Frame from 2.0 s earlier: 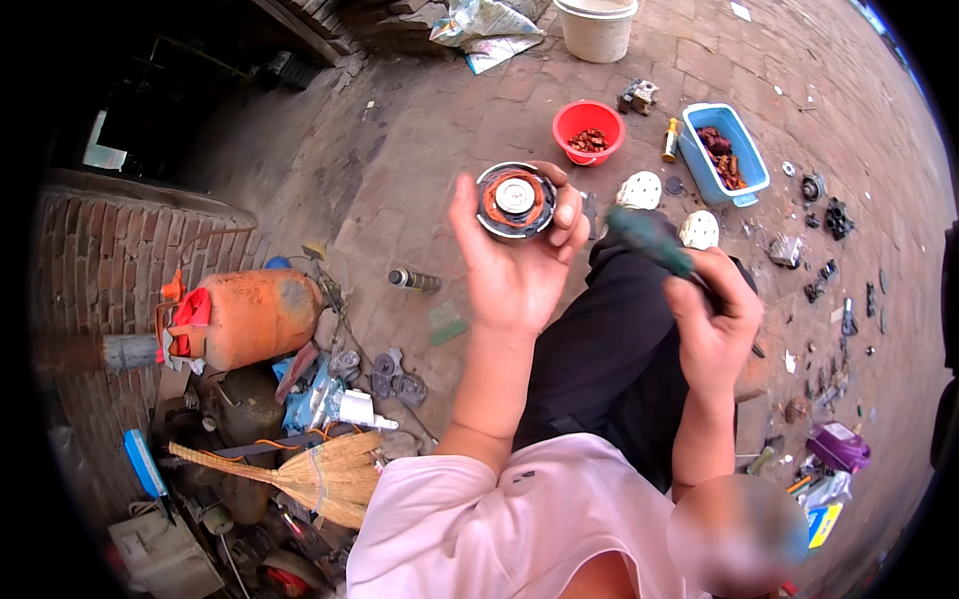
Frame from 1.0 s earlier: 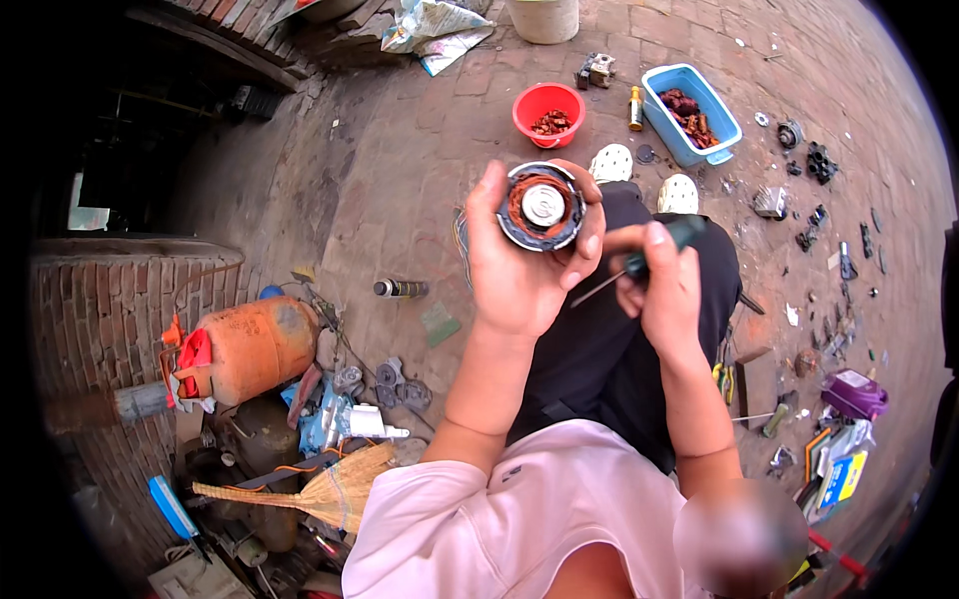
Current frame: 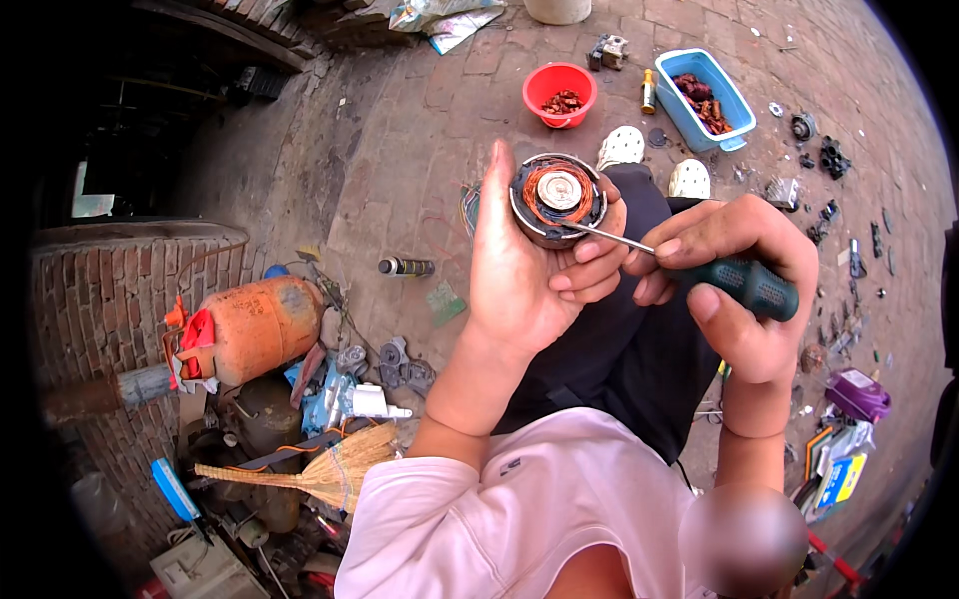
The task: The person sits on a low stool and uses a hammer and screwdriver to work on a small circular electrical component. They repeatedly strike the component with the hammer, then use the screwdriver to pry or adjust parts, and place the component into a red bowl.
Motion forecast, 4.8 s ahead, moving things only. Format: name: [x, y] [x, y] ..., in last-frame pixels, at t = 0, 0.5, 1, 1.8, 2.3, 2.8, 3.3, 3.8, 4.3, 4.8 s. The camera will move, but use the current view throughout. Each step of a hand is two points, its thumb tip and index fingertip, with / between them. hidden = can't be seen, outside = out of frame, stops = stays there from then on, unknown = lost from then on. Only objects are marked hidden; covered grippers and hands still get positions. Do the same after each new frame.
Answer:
round motor part with copper windings: [557, 198] [517, 188] [506, 182] [529, 182] [521, 173] [511, 181] [504, 185] [515, 188] [530, 185] [555, 161]
green-handled screwdriver: [692, 267] [641, 245] [614, 240] [616, 224] [623, 230] [613, 228] [600, 236] [597, 230] [627, 229] [670, 137]
left hand: [486, 147]/[613, 188] [449, 154]/[562, 176] [452, 154]/[545, 171] [487, 148]/[565, 182] [469, 141]/[559, 171] [458, 149]/[547, 177] [464, 159]/[538, 178] [503, 168]/[552, 181] [512, 157]/[568, 185] [510, 108]/[598, 175]
right hand: [692, 288]/[677, 255] [643, 261]/[621, 232] [616, 254]/[598, 228] [619, 227]/[598, 209] [634, 231]/[611, 213] [617, 228]/[597, 213] [595, 245]/[581, 226] [598, 242]/[585, 223] [633, 228]/[616, 215] [654, 173]/[657, 116]

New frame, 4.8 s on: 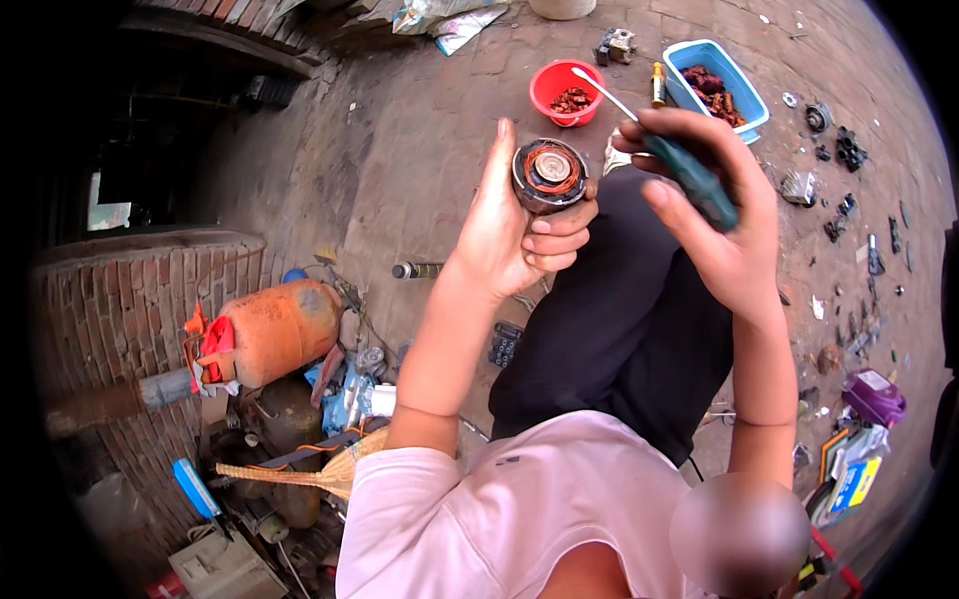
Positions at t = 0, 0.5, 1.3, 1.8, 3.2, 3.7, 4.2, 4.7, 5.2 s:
round motor part with copper windings: [550, 174] [634, 101] hidden hidden [633, 136] stops
green-handled screwdriver: [662, 148] [643, 89] [636, 150] [650, 149] [632, 145] [617, 117] stops
rusty hammer with dark handle: hidden hidden [746, 213] [746, 213] [746, 213] [746, 213] [746, 246] stops
left hand: [502, 122]/[592, 189] [619, 70]/[648, 119] [625, 145]/[625, 137] [624, 159]/[620, 139] [628, 144]/[637, 133] [621, 124]/[619, 113] [628, 127]/[628, 116] stops
right hand: [646, 187]/[648, 126] [639, 114]/[639, 71] [627, 144]/[638, 142] [643, 140]/[646, 140] [629, 126]/[636, 148] [733, 215]/[741, 215] [740, 277]/[755, 268] [743, 277]/[756, 264] [745, 268]/[753, 272]

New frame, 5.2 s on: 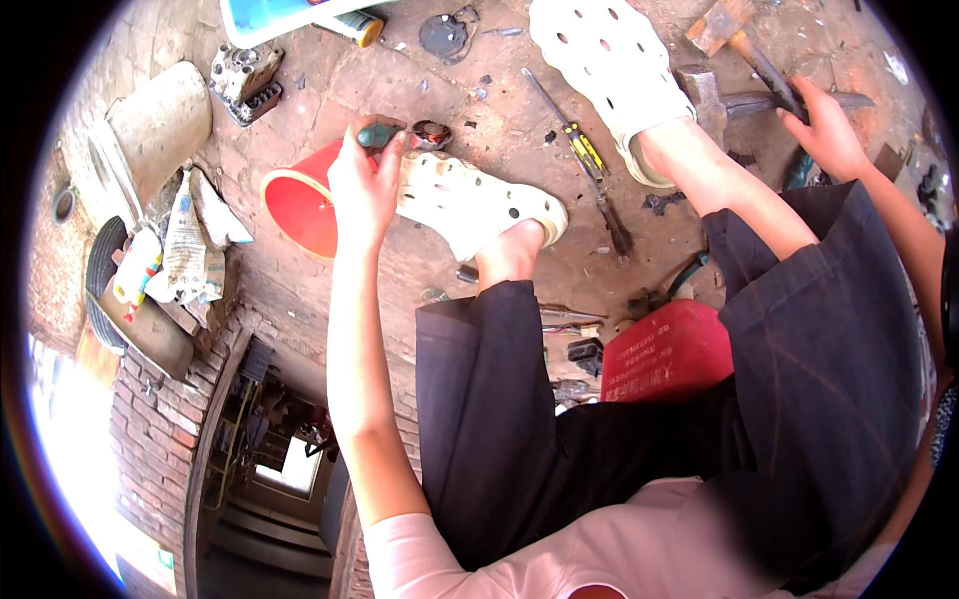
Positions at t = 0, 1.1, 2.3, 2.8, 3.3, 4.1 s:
round motor part with copper windings: [432, 135] [432, 135] [432, 135] [432, 135] [424, 127] outside
green-handled screwdriver: [379, 136] hidden [418, 112] [435, 90] [420, 98] [420, 98]
rusty hammer with dark handle: [755, 60] [463, 126] [647, 40] [644, 41] [746, 36] [791, 297]
left hand: [402, 133]/[384, 122] [430, 136]/[417, 120] [442, 140]/[410, 125] [441, 113]/[416, 101] [455, 141]/[415, 122] [431, 478]/[289, 432]
right hand: [783, 104]/[794, 89] [515, 140]/[583, 117] [687, 65]/[725, 83] [686, 70]/[724, 86] [786, 83]/[807, 74] outside

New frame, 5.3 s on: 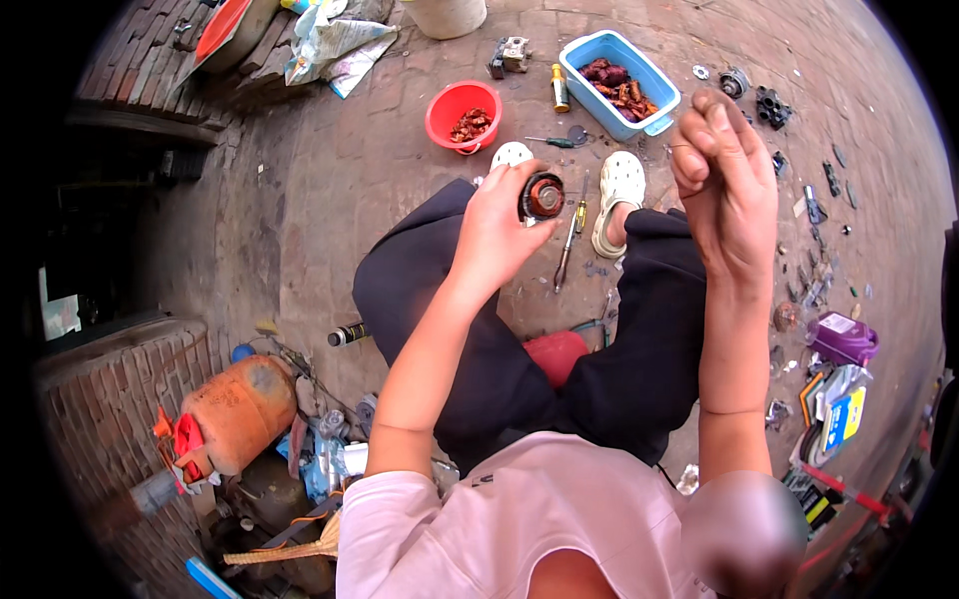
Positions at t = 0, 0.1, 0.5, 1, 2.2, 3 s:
round motor part with copper windings: [542, 196] [545, 180] [535, 191] [544, 233] [554, 207] [554, 207]
left hand: [556, 222]/[545, 165] [558, 209]/[543, 153] [541, 214]/[532, 168] [558, 243]/[544, 219] [594, 227]/[599, 217] [538, 153]/[550, 155]
right hand: [721, 110]/[688, 107] [760, 111]/[740, 92] [818, 141]/[813, 112] [611, 234]/[612, 219] [591, 217]/[594, 203] [704, 333]/[722, 316]

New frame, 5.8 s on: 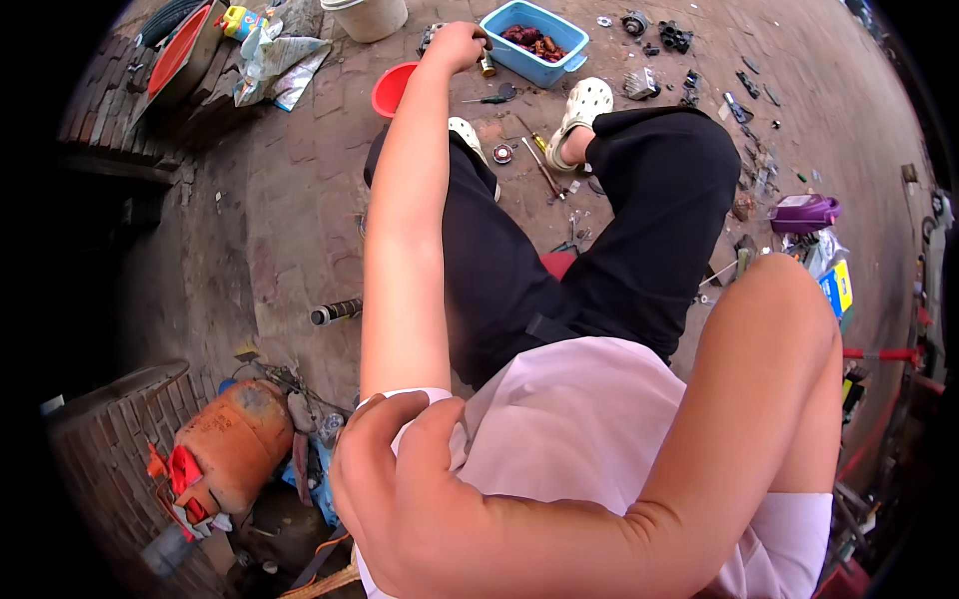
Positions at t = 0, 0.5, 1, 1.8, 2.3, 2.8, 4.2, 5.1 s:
left hand: [484, 44]/[487, 46] [461, 43]/[466, 44] [445, 22]/[451, 22] [423, 23]/[425, 22] [425, 26]/[429, 22] [492, 46]/[495, 39] [441, 106]/[447, 116] [491, 142]/[498, 143]
right hand: [453, 495]/[433, 465] [434, 489]/[426, 453] [485, 491]/[468, 443] [477, 427]/[471, 403] [495, 436]/[474, 404] [504, 50]/[497, 23] [502, 95]/[506, 90] [562, 21]/[568, 31]

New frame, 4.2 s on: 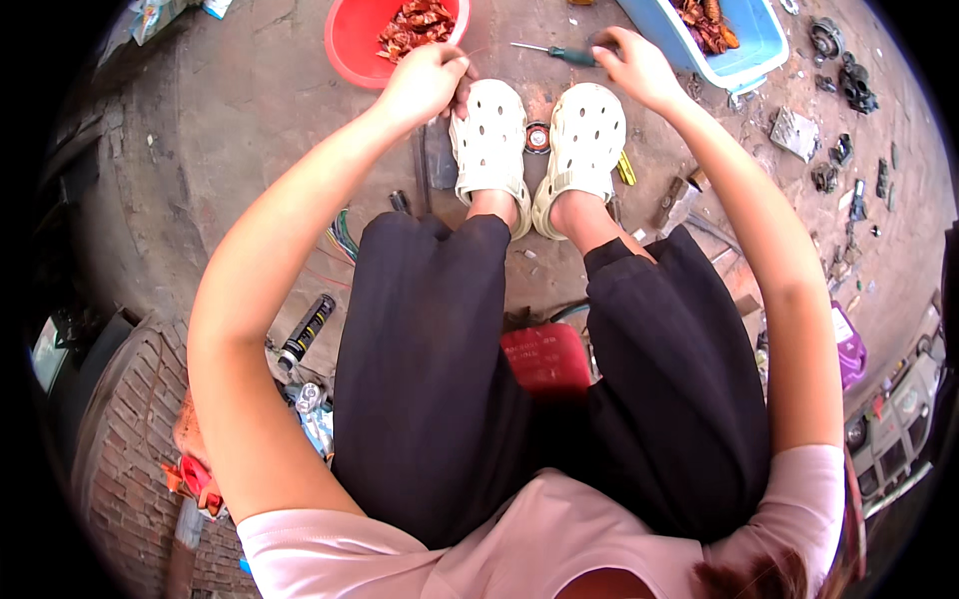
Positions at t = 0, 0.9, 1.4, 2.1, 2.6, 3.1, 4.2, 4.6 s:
left hand: [467, 59]/[475, 78] [545, 180]/[556, 174] [560, 70]/[572, 66] [526, 93]/[538, 87] [551, 155]/[557, 154] [605, 175]/[606, 157] [474, 32]/[483, 34] [468, 68]/[414, 51]
right hand: [591, 52]/[598, 39] [822, 92]/[822, 134] [900, 145]/[891, 203] [920, 182]/[879, 214] [849, 347]/[822, 369] unknown

